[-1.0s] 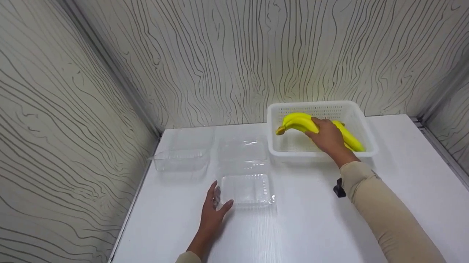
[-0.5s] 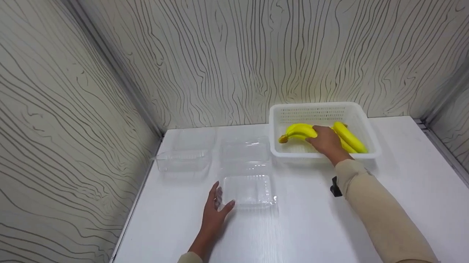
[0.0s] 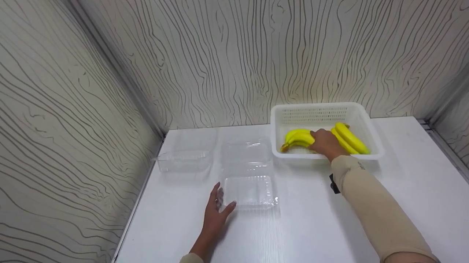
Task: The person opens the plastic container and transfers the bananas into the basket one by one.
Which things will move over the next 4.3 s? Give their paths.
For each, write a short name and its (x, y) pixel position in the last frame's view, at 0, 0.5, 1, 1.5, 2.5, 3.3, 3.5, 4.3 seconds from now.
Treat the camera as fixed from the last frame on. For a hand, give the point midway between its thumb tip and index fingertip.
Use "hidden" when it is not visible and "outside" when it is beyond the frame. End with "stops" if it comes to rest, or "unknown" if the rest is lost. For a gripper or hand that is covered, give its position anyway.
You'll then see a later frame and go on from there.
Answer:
clear plastic clamshell container: (248, 178) (248, 178) (248, 178) (248, 178) (248, 178) (248, 178) (249, 177) (246, 164)
left hand: (233, 198) (233, 198) (234, 198) (233, 198) (234, 198) (234, 197) (233, 198) (230, 187)
right hand: (315, 146) (315, 144) (316, 144) (316, 144) (306, 134) (283, 195) (280, 201) (275, 185)

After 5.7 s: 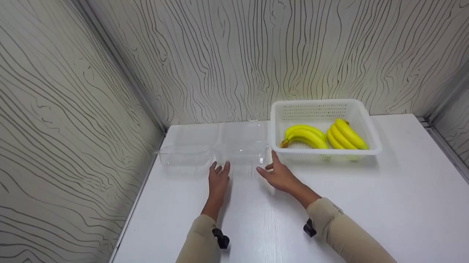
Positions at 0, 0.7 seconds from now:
left hand: (227, 168) (239, 182)
right hand: (271, 165) (289, 173)

